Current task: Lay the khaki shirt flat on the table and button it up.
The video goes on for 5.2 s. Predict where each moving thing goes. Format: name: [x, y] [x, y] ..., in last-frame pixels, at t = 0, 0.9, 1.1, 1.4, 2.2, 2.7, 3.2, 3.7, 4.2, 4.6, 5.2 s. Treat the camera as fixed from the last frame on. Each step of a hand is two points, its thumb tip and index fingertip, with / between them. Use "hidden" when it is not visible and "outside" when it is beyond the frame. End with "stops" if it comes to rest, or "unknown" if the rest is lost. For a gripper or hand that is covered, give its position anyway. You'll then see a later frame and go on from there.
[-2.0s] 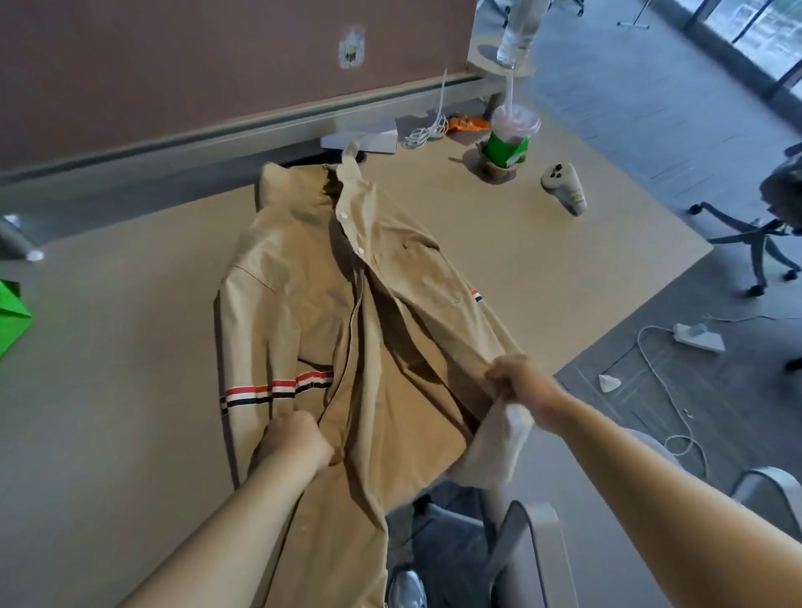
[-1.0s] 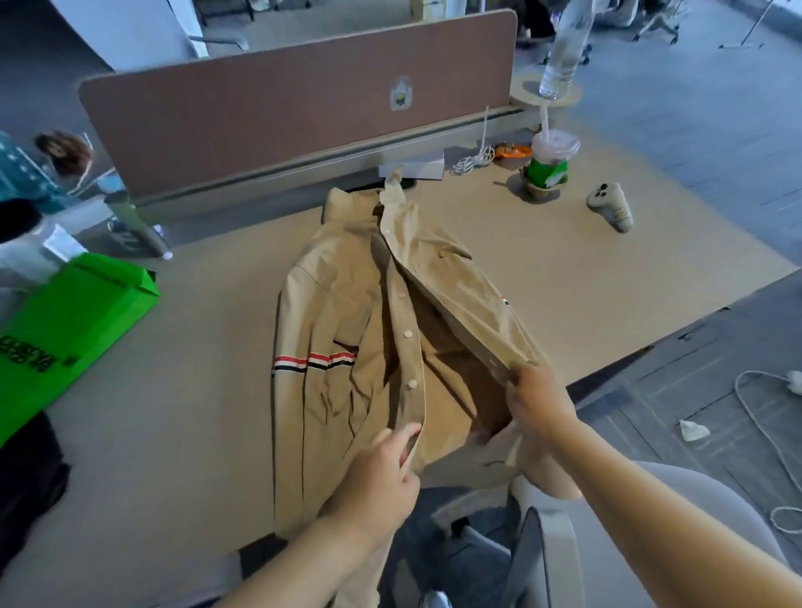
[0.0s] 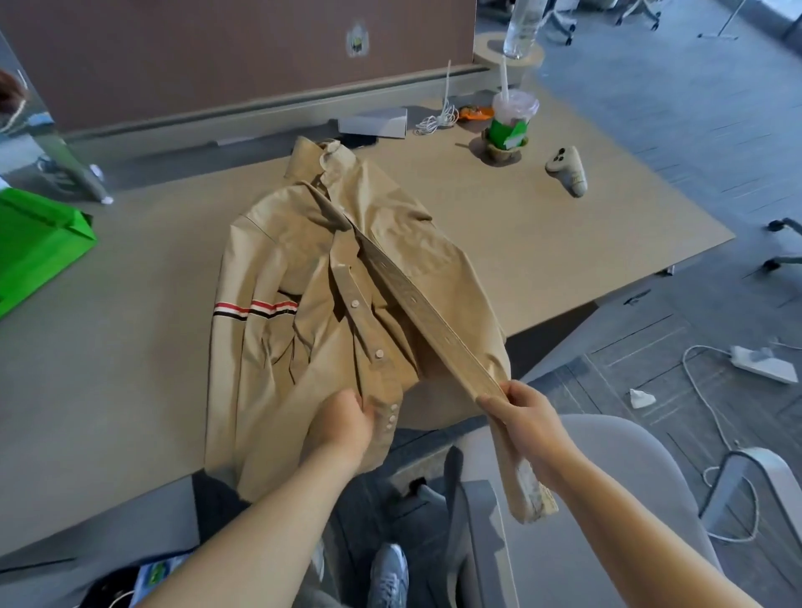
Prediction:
khaki button-up shirt: [353, 307] [348, 292] [348, 290] [348, 291] [345, 298] [334, 293] [331, 290] [330, 292] [333, 292] [333, 285] [335, 283]
left hand: [373, 396]/[365, 413] [358, 355]/[347, 347] [367, 356]/[350, 364] [369, 362]/[339, 352] [378, 357]/[369, 362] [357, 312]/[364, 321] [355, 315]/[356, 319] [357, 323]/[359, 322] [368, 327]/[372, 327] [367, 320]/[372, 319] [372, 315]/[386, 320]
right hand: [478, 394]/[478, 400] [442, 364]/[456, 364] [423, 361]/[432, 353] [422, 351]/[423, 361] [399, 343]/[388, 359] [382, 321]/[365, 321] [374, 322]/[358, 324] [369, 325]/[357, 326] [385, 321]/[369, 330] [374, 320]/[369, 327] [378, 325]/[373, 323]

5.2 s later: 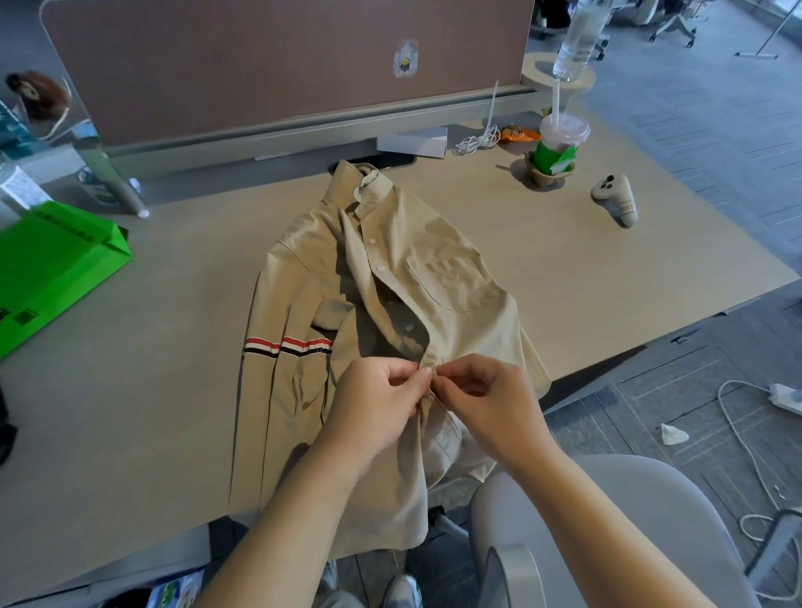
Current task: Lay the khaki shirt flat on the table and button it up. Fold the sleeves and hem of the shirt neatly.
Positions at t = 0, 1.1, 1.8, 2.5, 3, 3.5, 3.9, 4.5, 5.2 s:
khaki button-up shirt: [388, 330] [386, 326] [369, 310] [344, 276] [349, 247] [349, 247] [345, 256] [349, 283] [389, 239]
left hand: [428, 367]/[443, 375] [415, 355]/[401, 346] [272, 307]/[262, 327] [286, 196]/[287, 181] [308, 191]/[306, 196] [328, 173]/[320, 178] [290, 174]/[292, 181] [425, 272]/[417, 253] [439, 287]/[430, 254]
right hand: [434, 378]/[430, 378] [458, 361]/[454, 383] [455, 306]/[454, 308] [395, 202]/[405, 202] [386, 185]/[385, 183] [364, 184]/[367, 174] [383, 172]/[394, 182] [493, 331]/[508, 337] [560, 159]/[575, 137]

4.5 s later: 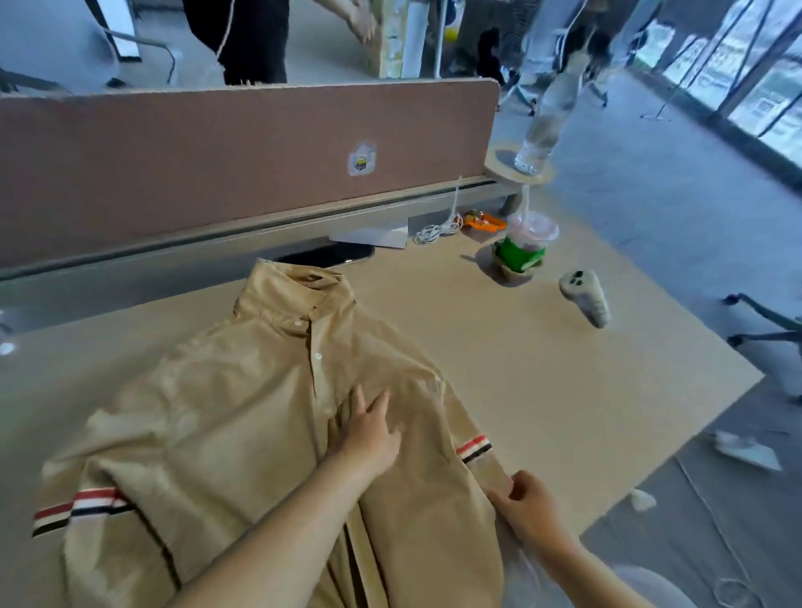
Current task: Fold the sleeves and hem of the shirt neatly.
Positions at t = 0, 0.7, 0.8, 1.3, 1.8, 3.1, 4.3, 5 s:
khaki button-up shirt: [301, 439] [351, 381] [347, 373] [370, 346] [414, 341] [349, 450] [303, 473] [136, 603]
left hand: [397, 418]/[384, 385] [412, 426]/[399, 378] [405, 428]/[393, 372] [450, 338]/[441, 341] [413, 283]/[404, 287] outside outside unknown
right hand: [483, 493]/[503, 504] [541, 280]/[555, 255] [545, 315]/[558, 304] [611, 333]/[593, 344] [646, 268]/[656, 272] [213, 607]/[226, 524] outside/[228, 524] outside

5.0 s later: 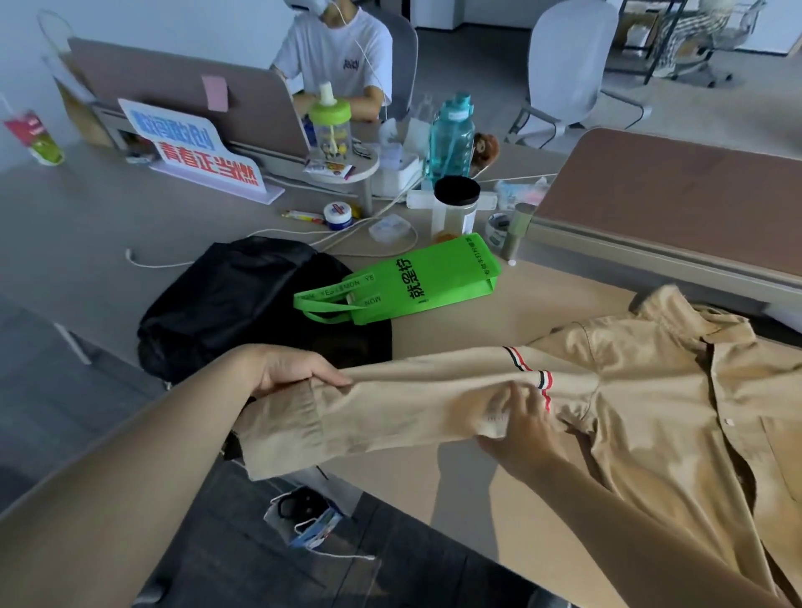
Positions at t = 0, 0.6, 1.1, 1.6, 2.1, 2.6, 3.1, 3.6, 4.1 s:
khaki button-up shirt: [677, 420] [762, 441] [751, 443] [715, 444] [624, 415] [657, 402] [680, 394] [703, 390] [627, 381]
left hand: [359, 390]/[345, 409] [502, 291]/[529, 316] [617, 339]/[624, 333] [587, 379]/[585, 388] [527, 325]/[508, 314] [761, 406]/[753, 372] [767, 449]/[748, 404] [697, 312]/[726, 335] [577, 291]/[562, 318]
right hand: [476, 435]/[507, 389] [542, 347]/[536, 312] [801, 383]/[770, 383] [737, 433]/[751, 428] [616, 404]/[656, 395] outside outside [738, 372]/[726, 355] [677, 425]/[648, 375]

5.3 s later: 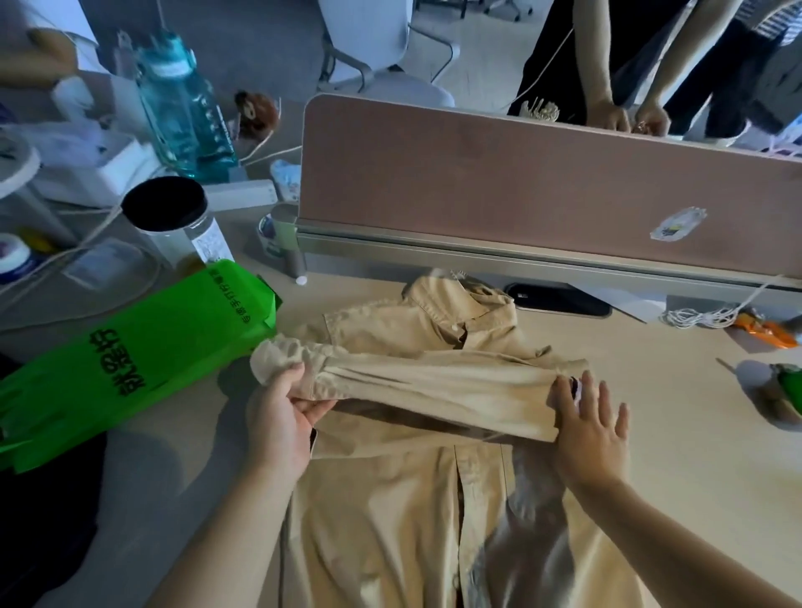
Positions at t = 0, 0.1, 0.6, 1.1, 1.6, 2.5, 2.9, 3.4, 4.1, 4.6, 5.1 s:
khaki button-up shirt: [445, 451] [449, 459] [455, 478] [466, 567] outside outside outside outside outside outside outside
left hand: [302, 365]/[307, 358] [315, 399]/[321, 400] [331, 559]/[319, 528] outside outside outside outside outside outside outside outside
right hand: [552, 426]/[565, 374] [562, 429]/[569, 380] [543, 469]/[564, 412] outside outside outside outside outside outside outside outside

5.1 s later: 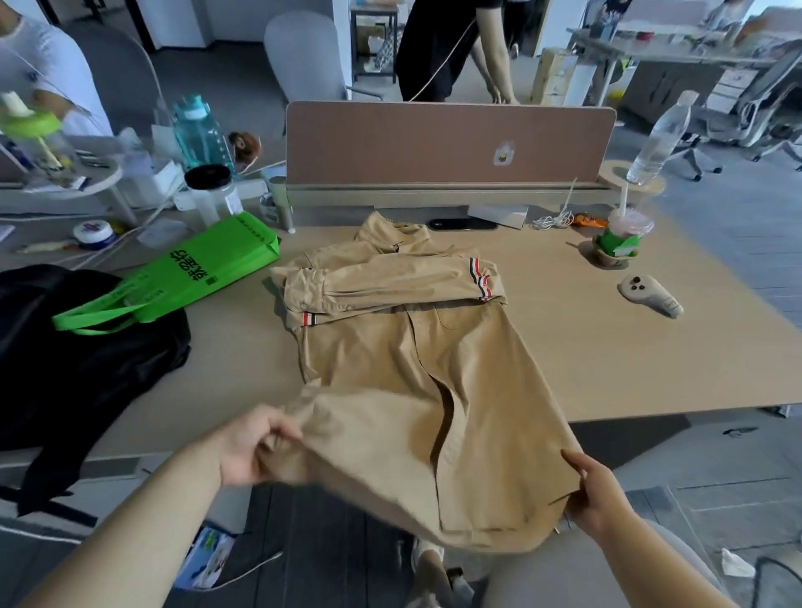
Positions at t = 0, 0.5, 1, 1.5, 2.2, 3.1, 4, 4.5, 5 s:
khaki button-up shirt: [414, 370] [401, 310] [401, 312] [404, 310] [399, 308] [394, 264] [381, 249] [323, 240] [334, 264]
left hand: [307, 435]/[307, 435] [269, 333]/[285, 334] [334, 346]/[328, 357] [300, 350]/[309, 368] [301, 378]/[302, 377] [349, 243]/[340, 245] [351, 248]/[356, 241] [260, 238]/[287, 237] [289, 275]/[266, 271]
right hand: [553, 457]/[548, 460] [544, 307]/[532, 306] [504, 339]/[523, 344] [510, 297]/[508, 305] [527, 362]/[527, 361] [431, 237]/[440, 235] [459, 246]/[466, 259] [293, 271]/[298, 260] [360, 256]/[391, 264]

